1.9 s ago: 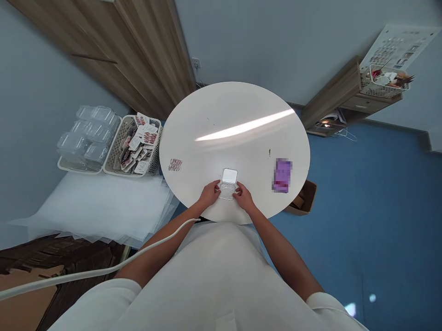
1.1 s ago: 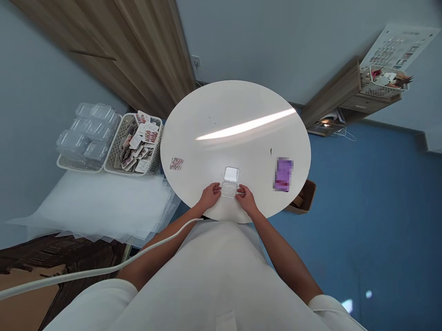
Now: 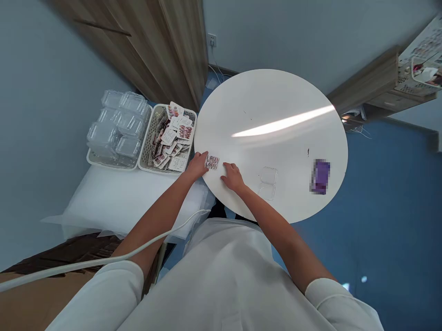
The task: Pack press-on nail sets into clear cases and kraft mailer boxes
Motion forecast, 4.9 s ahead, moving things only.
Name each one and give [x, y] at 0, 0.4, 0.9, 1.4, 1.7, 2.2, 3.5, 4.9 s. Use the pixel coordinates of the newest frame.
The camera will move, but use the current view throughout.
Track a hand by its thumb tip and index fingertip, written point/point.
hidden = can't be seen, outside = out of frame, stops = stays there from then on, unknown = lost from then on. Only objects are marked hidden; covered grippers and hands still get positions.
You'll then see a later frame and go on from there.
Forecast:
clear plastic hinged case: [267, 184] [267, 184] [267, 184] [267, 184] [267, 184] [267, 184] [267, 183] [279, 211]
press-on nail set card: [212, 163] [215, 163] [221, 168] [262, 191] [272, 196] [269, 192] [268, 190] [275, 219]
left hand: [208, 170]/[208, 154] [207, 170]/[211, 156] [216, 175]/[217, 159] [254, 198]/[257, 180] [264, 202]/[267, 187] [260, 199]/[264, 184] [260, 194]/[258, 185] [267, 218]/[268, 204]
right hand: [223, 177]/[223, 164] [219, 173]/[223, 158] [224, 176]/[229, 160] [264, 200]/[268, 182] [272, 204]/[275, 188] [269, 201]/[270, 185] [272, 197]/[273, 183] [289, 212]/[284, 202]

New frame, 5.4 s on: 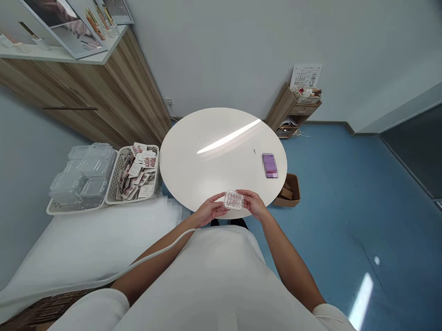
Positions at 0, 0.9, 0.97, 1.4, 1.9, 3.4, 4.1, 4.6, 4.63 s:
clear plastic hinged case: [233, 200] [236, 196] [238, 194] [245, 190] [249, 186] [178, 178] [175, 175] stops
press-on nail set card: [233, 201] [236, 197] [238, 196] [244, 191] [248, 187] [178, 178] [176, 176] stops
left hand: [224, 203]/[226, 194] [233, 205]/[230, 199] [234, 203]/[231, 198] [240, 197]/[236, 195] [244, 193]/[238, 187] [178, 182]/[172, 179] [177, 184]/[167, 179] [173, 227]/[166, 223] [171, 230]/[164, 226]
right hand: [242, 196]/[238, 192] [242, 200]/[244, 192] [244, 199]/[245, 192] [251, 196]/[250, 185] [256, 191]/[255, 180] [181, 184]/[184, 173] [181, 186]/[186, 170] [187, 206]/[181, 195] [185, 209]/[179, 199]

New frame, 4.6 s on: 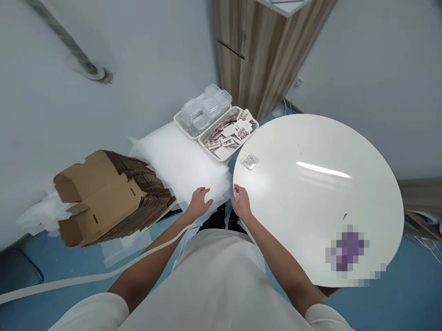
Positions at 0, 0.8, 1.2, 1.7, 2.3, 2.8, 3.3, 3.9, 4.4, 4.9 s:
white foam wrapping sheet: [183, 165] [183, 165] [178, 161] [180, 161] [181, 164] [186, 170] [240, 190] [278, 199] [280, 206] [275, 204]
left hand: [213, 199]/[211, 190] [192, 193]/[186, 180] [188, 191]/[193, 178] [192, 193]/[194, 181] [190, 188]/[188, 178] [197, 198]/[191, 186] unknown
right hand: [233, 197]/[236, 184] [192, 177]/[195, 165] [194, 193]/[188, 183] [192, 173]/[196, 159] [199, 165]/[189, 160] [211, 180]/[199, 167] [262, 202]/[267, 186] [301, 232]/[310, 222] [291, 222]/[302, 212] unknown

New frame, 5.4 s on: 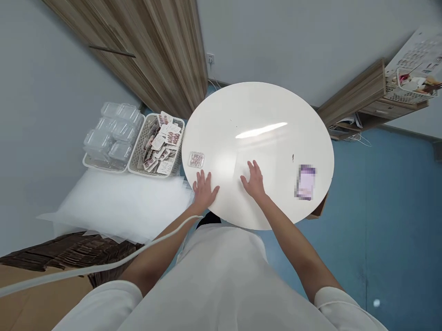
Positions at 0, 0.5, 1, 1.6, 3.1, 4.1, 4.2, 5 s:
clear plastic hinged case: [197, 160] [197, 161] [209, 167] [252, 191] [248, 200] [249, 200] [248, 200] [245, 213]
press-on nail set card: [197, 160] [196, 161] [209, 167] [252, 191] [248, 200] [249, 200] [248, 200] hidden
white foam wrapping sheet: [242, 179] [242, 179] [242, 179] [242, 179] [248, 179] [248, 172] [248, 172] [246, 182]
left hand: [218, 187]/[211, 174] [192, 169]/[188, 160] [202, 177]/[202, 168] [242, 201]/[247, 193] [226, 212]/[229, 212] [236, 202]/[244, 199] [238, 206]/[244, 199] [238, 219]/[240, 213]
right hand: [243, 177]/[249, 163] [198, 173]/[202, 160] [210, 181]/[214, 167] [260, 206]/[258, 192] [259, 227]/[258, 219] [259, 208]/[253, 202] [254, 210]/[253, 203] [249, 221]/[248, 216]

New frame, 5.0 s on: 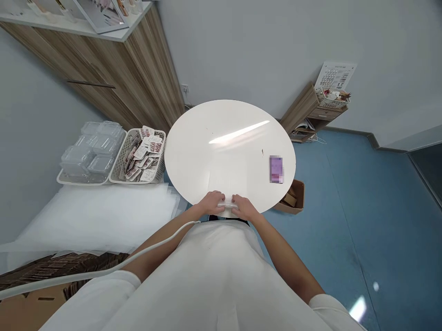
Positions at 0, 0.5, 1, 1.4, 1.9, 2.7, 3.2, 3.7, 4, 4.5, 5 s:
clear plastic hinged case: [229, 201] [227, 193] [228, 192] [228, 193] [228, 202] [229, 190] [228, 190] [228, 199] [227, 192] [228, 186] [230, 186]
white foam wrapping sheet: [229, 182] [228, 180] [227, 181] [228, 181] [228, 190] [228, 185] [227, 185] [226, 191] [226, 188] stops
left hand: [223, 208]/[224, 204] [219, 192]/[220, 191] [211, 190]/[210, 189] [223, 202]/[228, 191] [223, 205]/[226, 198] [212, 188]/[209, 191] [222, 198]/[227, 186] [222, 205]/[226, 197] [221, 192]/[222, 191] [209, 187]/[207, 187] [220, 196]/[225, 183]
right hand: [234, 209]/[232, 205] [235, 191]/[234, 188] [244, 188]/[244, 183] [232, 203]/[230, 193] [232, 207]/[232, 200] [244, 187]/[244, 183] [232, 201]/[231, 188] [232, 208]/[231, 199] [232, 192]/[232, 192] [242, 183]/[243, 181] [235, 194]/[237, 181]

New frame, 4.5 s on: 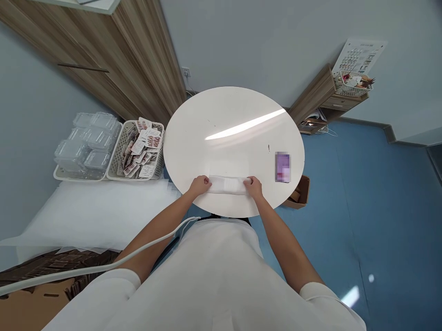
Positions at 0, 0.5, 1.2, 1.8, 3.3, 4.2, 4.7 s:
left hand: [211, 185]/[209, 185] [222, 195]/[227, 182] [221, 197]/[225, 189] [212, 181]/[209, 182] [230, 206]/[236, 191] [215, 186]/[213, 186] [228, 194]/[231, 190]
right hand: [246, 182]/[247, 179] [238, 193]/[241, 179] [234, 198]/[232, 191] [242, 181]/[243, 179] [239, 187]/[237, 181] [230, 194]/[229, 179] [231, 186]/[228, 180]

